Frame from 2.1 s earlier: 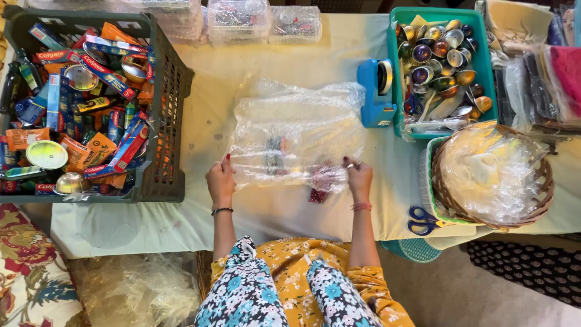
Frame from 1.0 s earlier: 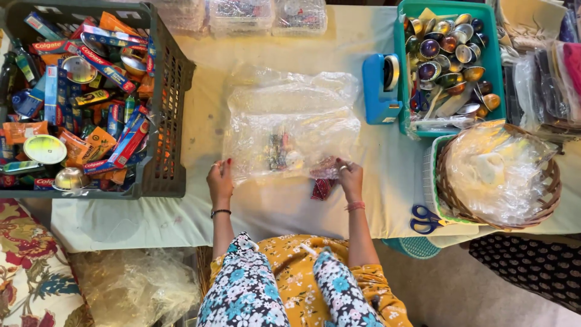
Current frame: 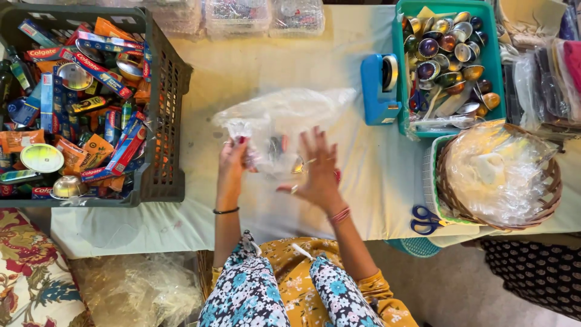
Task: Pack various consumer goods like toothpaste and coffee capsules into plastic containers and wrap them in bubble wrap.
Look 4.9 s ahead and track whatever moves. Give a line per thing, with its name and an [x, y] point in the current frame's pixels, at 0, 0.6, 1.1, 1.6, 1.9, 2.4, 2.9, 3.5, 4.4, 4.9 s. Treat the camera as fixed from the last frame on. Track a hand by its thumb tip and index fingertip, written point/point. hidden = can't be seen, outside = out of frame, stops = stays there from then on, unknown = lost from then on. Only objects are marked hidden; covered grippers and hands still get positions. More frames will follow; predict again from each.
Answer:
clear bubble wrap sheet: [277, 127] [210, 144] [274, 136] [282, 142] [280, 147] [284, 152] [273, 146] [270, 150] [261, 153] [257, 150]
red patterned cloth: [335, 177] [335, 177] [335, 177] [335, 177] [335, 177] [331, 191] [324, 180] [337, 177] [346, 179] [346, 179]
left hand: [244, 142]/[246, 142] [305, 189]/[299, 195] [242, 155]/[232, 147] [253, 172]/[225, 156] [255, 175]/[227, 158] [260, 182]/[222, 170] [282, 187]/[259, 168] [275, 187]/[253, 167] [272, 190]/[262, 169] [297, 201]/[267, 163]
right hand: [279, 180]/[309, 132] [292, 172]/[291, 161] [324, 158]/[320, 157] [335, 166]/[328, 160] [343, 167]/[331, 162] [341, 171]/[329, 166] [339, 169]/[326, 165] [337, 191]/[336, 180] [307, 168]/[306, 162] [308, 168]/[310, 157]

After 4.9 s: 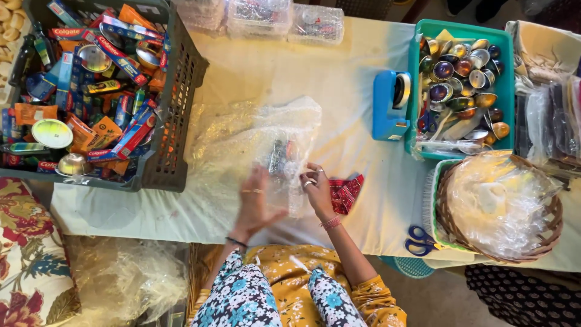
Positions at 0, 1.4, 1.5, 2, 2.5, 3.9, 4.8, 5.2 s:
clear bubble wrap sheet: [254, 154] [245, 159] [248, 166] stops
bundle of small toiletries and a coffee capsule: [283, 160] [322, 161] [306, 163] [291, 176] [295, 180] [297, 183] [299, 183] [304, 178]
clear plastic container with hinged lid: hidden hidden hidden hidden hidden hidden [144, 318] [255, 186]
left hand: [288, 211]/[263, 169] [296, 203]/[285, 176] [296, 209]/[283, 180] [170, 286]/[172, 285] [181, 274]/[175, 277] [167, 308]/[156, 307] [138, 321]/[130, 300] [223, 190]/[215, 171]
right hand: [304, 178]/[307, 168] [351, 162]/[342, 157] [334, 162]/[327, 157] [314, 169]/[305, 165] [318, 171]/[306, 167] [314, 177]/[305, 175] [316, 176]/[310, 174] [323, 174]/[322, 174]

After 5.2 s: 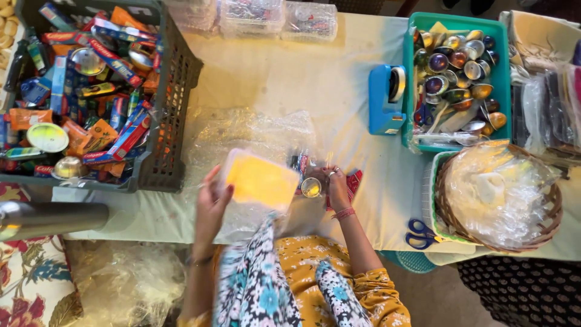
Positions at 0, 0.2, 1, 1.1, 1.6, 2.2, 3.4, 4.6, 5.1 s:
bundle of small toiletries and a coffee capsule: [307, 174] [314, 175] [312, 175] [313, 175] [313, 175] [316, 174] [337, 156] [298, 170] [296, 173]
clear plastic container with hinged lid: [259, 182] [265, 158] [272, 161] [273, 164] [275, 191] [289, 202] [295, 173] stops
left hand: [227, 186]/[218, 168] [247, 173]/[237, 164] [273, 179]/[251, 153] [275, 185]/[257, 158] [262, 194]/[236, 180] [277, 216]/[262, 194] [279, 185]/[261, 163] [301, 189]/[297, 170] [299, 191]/[295, 171]
right hand: [326, 170]/[324, 169] [337, 169]/[332, 169] [333, 166]/[327, 168] [333, 166]/[327, 168] [332, 167]/[327, 168] [325, 170]/[324, 168] [350, 157]/[353, 154] [317, 179]/[325, 161] [317, 176]/[318, 174]

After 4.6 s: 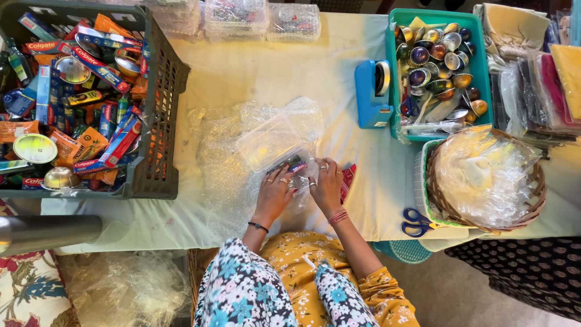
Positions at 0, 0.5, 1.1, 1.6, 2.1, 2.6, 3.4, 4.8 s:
bundle of small toiletries and a coffee capsule: [290, 171] [289, 173] [288, 175] [289, 173] [289, 173] [289, 173] [289, 173] [276, 155]
clear plastic container with hinged lid: [289, 176] [289, 176] [289, 176] [287, 175] [287, 176] [290, 174] [292, 171] [275, 157]
left hand: [295, 190]/[290, 171] [294, 192]/[288, 172] [293, 194]/[290, 173] [257, 167]/[241, 156] [243, 158]/[242, 152] [299, 197]/[287, 168] [295, 194]/[289, 171] [293, 204]/[273, 178]
right hand: [311, 179]/[317, 160] [310, 176]/[311, 174] [296, 177]/[303, 155] [309, 177]/[307, 166] [306, 180]/[301, 172] [326, 165]/[323, 164] [316, 167]/[319, 167] [283, 177]/[278, 158]

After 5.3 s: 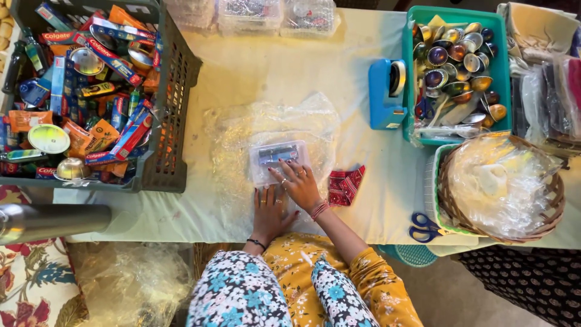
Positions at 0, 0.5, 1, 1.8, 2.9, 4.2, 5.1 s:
clear bubble wrap sheet: [271, 158] [271, 158] [271, 158] [283, 165] [278, 153] stops
left hand: [297, 212]/[281, 187] [298, 219]/[284, 191] [294, 235]/[283, 201] [274, 215]/[276, 209] [276, 159]/[266, 144] [287, 169]/[290, 155] [281, 159]/[282, 153]
right hand: [285, 181]/[272, 167] [286, 186]/[274, 171] [286, 188]/[272, 175] [301, 219]/[298, 200] [325, 147]/[330, 145] [299, 168]/[301, 164] [294, 173]/[292, 161]

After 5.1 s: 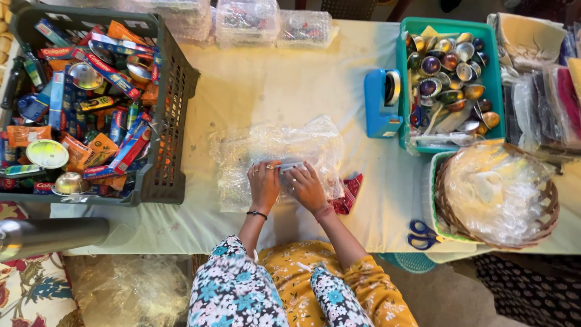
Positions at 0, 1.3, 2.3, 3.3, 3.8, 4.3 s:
clear bubble wrap sheet: [278, 165] [273, 181] [277, 182] stops
left hand: [277, 169]/[278, 163] [279, 195]/[280, 189] [287, 203]/[282, 203] [281, 219]/[290, 209] [287, 207]/[288, 190] [293, 209]/[292, 168]
right hand: [291, 183]/[288, 171] [290, 196]/[291, 193] [298, 191]/[305, 192] [301, 195]/[307, 183] stops

